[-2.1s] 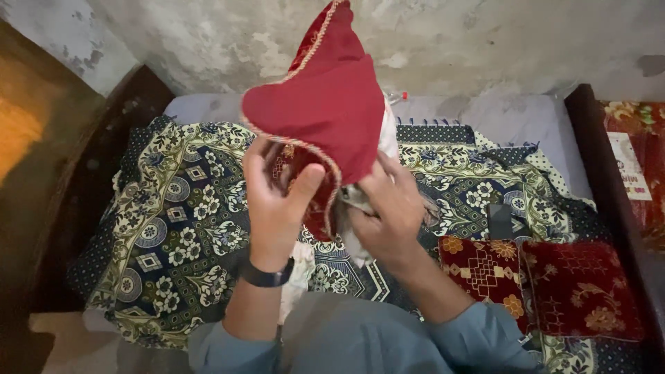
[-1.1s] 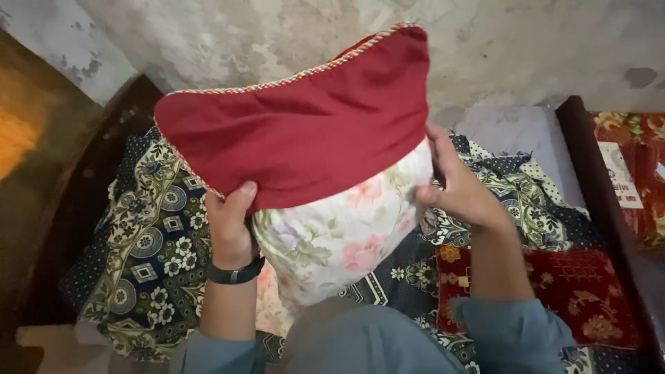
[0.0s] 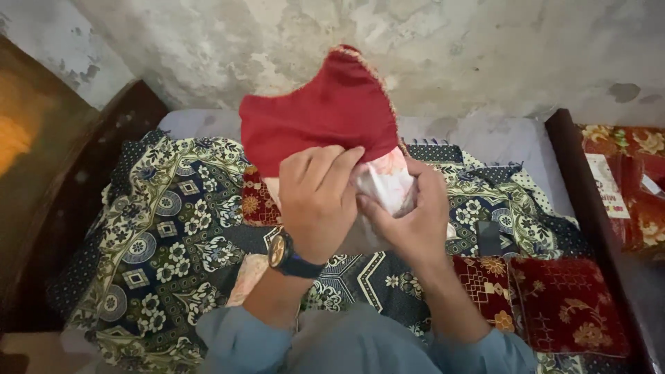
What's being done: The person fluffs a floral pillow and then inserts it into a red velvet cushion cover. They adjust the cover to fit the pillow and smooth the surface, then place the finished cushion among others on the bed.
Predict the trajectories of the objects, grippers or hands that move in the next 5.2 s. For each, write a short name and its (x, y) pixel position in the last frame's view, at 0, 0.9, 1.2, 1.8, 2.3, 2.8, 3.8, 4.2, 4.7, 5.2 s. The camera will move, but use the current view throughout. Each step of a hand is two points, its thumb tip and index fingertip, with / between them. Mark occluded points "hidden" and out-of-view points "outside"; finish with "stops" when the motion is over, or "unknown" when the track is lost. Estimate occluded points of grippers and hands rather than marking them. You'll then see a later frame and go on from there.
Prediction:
red velvet cushion cover: (320, 116) (329, 114) (335, 99) (333, 94) (297, 106) (319, 120) (319, 142) (300, 119) (315, 118) (319, 114)
white floral pillow: (369, 187) (300, 188) (362, 192) (347, 204) (335, 199) (341, 205) (350, 218) (321, 198) (317, 207) (326, 194)
left hand: (360, 168)/(356, 150) (375, 189)/(369, 187) (327, 187)/(340, 150) (268, 163)/(240, 115) (310, 157)/(287, 135) (329, 172)/(282, 124) (342, 195)/(331, 193) (274, 159)/(274, 161) (270, 168)/(272, 171) (274, 172)/(276, 176)
right hand: (364, 202)/(400, 165) (375, 201)/(378, 177) (370, 199)/(393, 158) (422, 194)/(441, 157) (319, 259)/(342, 164) (326, 217)/(348, 169) (352, 191)/(355, 187) (312, 241)/(320, 182) (308, 253)/(305, 191) (333, 223)/(314, 175)

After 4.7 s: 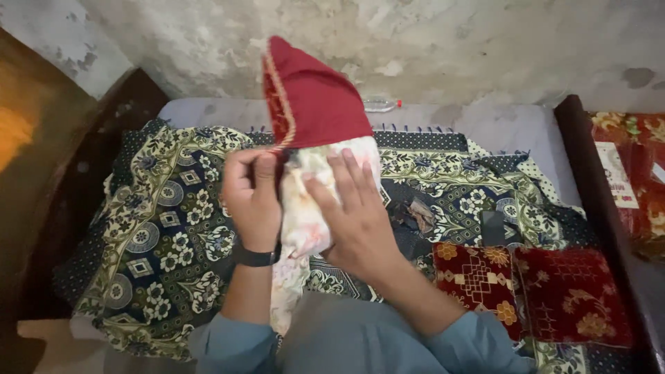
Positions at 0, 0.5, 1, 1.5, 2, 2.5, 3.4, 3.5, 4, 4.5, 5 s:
red velvet cushion cover: (314, 101) (318, 96) (317, 84) (328, 95) (332, 89) (345, 99) (329, 103) (320, 98) (283, 91) (369, 101) (339, 82)
white floral pillow: (317, 195) (326, 182) (326, 187) (345, 190) (358, 186) (374, 185) (379, 173) (372, 173) (338, 173) (357, 156) (345, 155)
left hand: (267, 155)/(269, 158) (272, 159)/(274, 163) (221, 160)/(228, 161) (262, 163)/(253, 145) (315, 167)/(322, 144) (342, 191)/(339, 180) (367, 174)/(366, 158) (350, 158)/(348, 147) (269, 134)/(265, 128) (384, 235)/(348, 137) (336, 186)/(332, 157)
right hand: (308, 243)/(304, 180) (334, 212)/(313, 163) (397, 149)/(406, 132) (383, 171)/(409, 135) (384, 171)/(417, 135) (393, 153)/(431, 136) (370, 169)/(391, 127) (370, 173)/(399, 125) (363, 204)/(409, 143) (345, 206)/(381, 171) (380, 211)/(396, 172)

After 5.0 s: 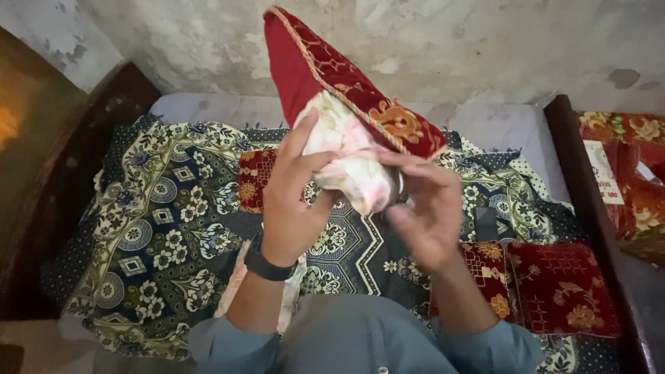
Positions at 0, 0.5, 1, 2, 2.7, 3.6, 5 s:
red velvet cushion cover: (343, 83) (362, 93) (364, 112) (361, 150) (341, 141) (333, 145) (291, 131)
white floral pillow: (348, 154) (369, 178) (384, 192) (372, 229) (380, 211) (383, 213) (297, 231)
left hand: (338, 185)/(335, 155) (334, 202)/(336, 166) (345, 209)/(343, 171) (338, 204)/(342, 181) (349, 220)/(349, 197) (369, 252)/(370, 212) (268, 198)/(273, 174)
right hand: (382, 208)/(397, 170) (409, 136)/(425, 98) (414, 118)/(419, 112) (384, 174)/(382, 150) (386, 150)/(388, 141) (397, 140)/(400, 138) (379, 222)/(365, 209)

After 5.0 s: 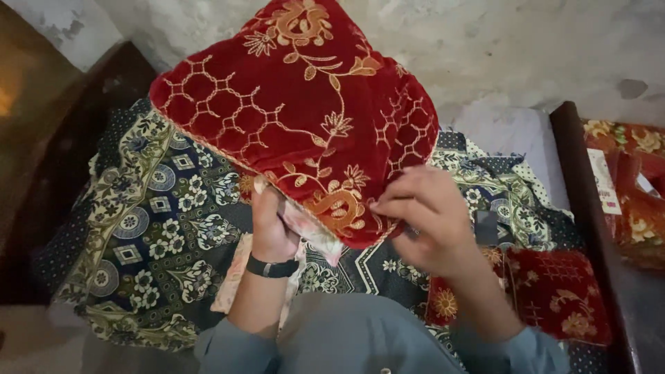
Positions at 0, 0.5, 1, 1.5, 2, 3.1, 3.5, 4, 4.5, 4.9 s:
red velvet cushion cover: (306, 119) (325, 130) (328, 137) (343, 149) (351, 164) (357, 172) (351, 165) (358, 149) (383, 123) (321, 138)
white floral pillow: (306, 223) (301, 234) (297, 237) (299, 227) (314, 230) (288, 208) hidden hidden hidden (428, 128)
left hand: (277, 187)/(283, 162) (287, 201)/(276, 160) (287, 206)/(287, 161) (290, 195)/(276, 150) (325, 201)/(293, 155) (300, 196)/(297, 159) (283, 190)/(285, 159) (277, 178)/(279, 151) (271, 173)/(269, 159) (213, 185)/(287, 137)
right hand: (393, 220)/(381, 207) (405, 236)/(402, 219) (435, 144)/(440, 113) (412, 164)/(422, 139) (414, 166)/(415, 149) (442, 158)/(425, 160) (440, 159)/(429, 156) (412, 184)/(434, 141) (430, 170)/(450, 138) (376, 204)/(415, 185)

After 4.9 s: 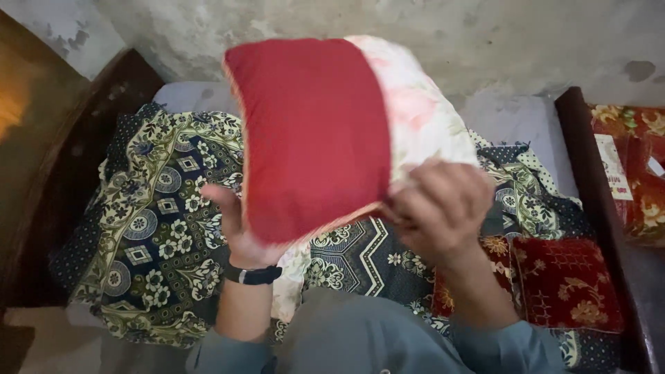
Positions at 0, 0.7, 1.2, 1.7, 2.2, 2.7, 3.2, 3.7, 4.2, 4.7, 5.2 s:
red velvet cushion cover: (312, 135) (266, 134) (327, 88) (390, 89) (291, 115) (306, 116) (317, 121) (324, 127) (331, 127) (369, 125) (368, 135)
white floral pillow: (421, 119) (386, 126) (433, 116) (366, 171) (346, 182) (350, 187) (359, 193) (358, 196) (387, 200) (386, 200) (371, 196)
left hand: (205, 188)/(279, 136) (227, 196)/(255, 161) (277, 169)/(266, 145) (362, 211)/(336, 162) (365, 222)/(340, 210) (346, 230)/(349, 212) (357, 235)/(356, 221) (357, 244)/(372, 227) (365, 241)/(368, 189) (350, 192)/(351, 170) (355, 186)/(338, 159)
right hand: (372, 200)/(410, 179) (489, 164)/(462, 124) (425, 193)/(456, 143) (388, 235)/(421, 182) (372, 142)/(364, 127) (371, 115)/(370, 116) (390, 120)/(390, 117) (382, 142)/(393, 129) (398, 134)/(395, 117) (388, 157)/(392, 149) (374, 204)/(384, 162)

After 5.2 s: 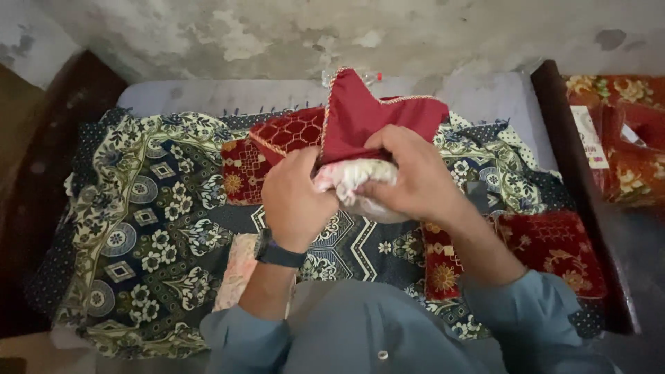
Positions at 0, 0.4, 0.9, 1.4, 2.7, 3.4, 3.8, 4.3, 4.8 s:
red velvet cushion cover: (353, 123) (365, 127) (358, 148) (344, 135) (342, 147) (332, 148) (332, 160) (333, 153) (333, 155)
white floral pillow: (359, 185) (371, 185) (379, 204) (363, 204) (363, 215) (360, 218) (350, 241) (353, 224) (354, 222)
left hand: (343, 175)/(323, 149) (352, 188)/(337, 161) (360, 182)/(340, 171) (324, 153)/(309, 139) (331, 168)/(316, 157) (305, 175)/(284, 167) (295, 174)/(278, 168) (300, 176)/(291, 166) (296, 174)/(287, 164)
right hand: (362, 193)/(370, 149) (379, 176)/(390, 150) (384, 168)/(397, 160) (366, 206)/(373, 157) (373, 189)/(373, 162) (394, 197)/(388, 174) (371, 226)/(375, 198) (380, 192)/(396, 190) (379, 214)/(388, 198)

